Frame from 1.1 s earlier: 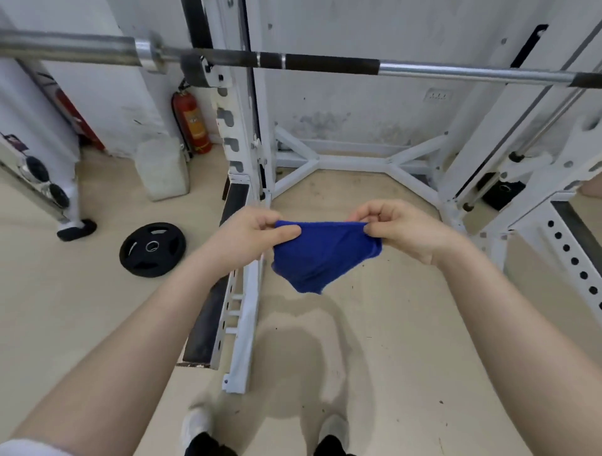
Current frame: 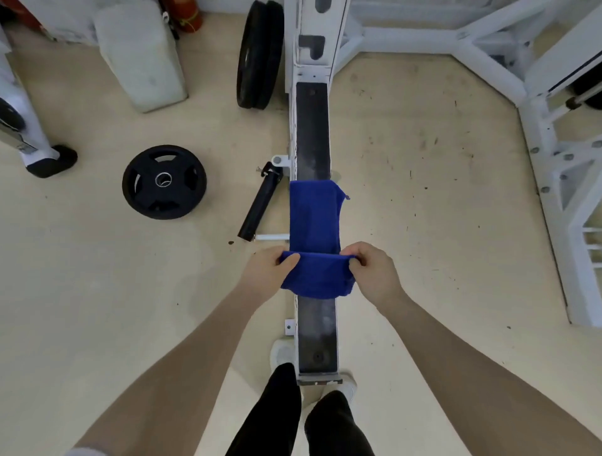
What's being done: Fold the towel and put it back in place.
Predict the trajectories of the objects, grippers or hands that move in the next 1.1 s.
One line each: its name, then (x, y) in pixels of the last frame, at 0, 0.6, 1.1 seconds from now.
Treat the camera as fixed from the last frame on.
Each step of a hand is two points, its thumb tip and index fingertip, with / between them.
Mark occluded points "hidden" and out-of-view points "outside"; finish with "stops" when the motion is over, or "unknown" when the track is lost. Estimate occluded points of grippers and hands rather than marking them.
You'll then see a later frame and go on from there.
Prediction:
left hand: (294, 253)/(290, 268) (286, 282)/(289, 281) (278, 230)/(277, 228)
right hand: (359, 263)/(341, 257) (343, 285)/(345, 271) (358, 242)/(348, 240)

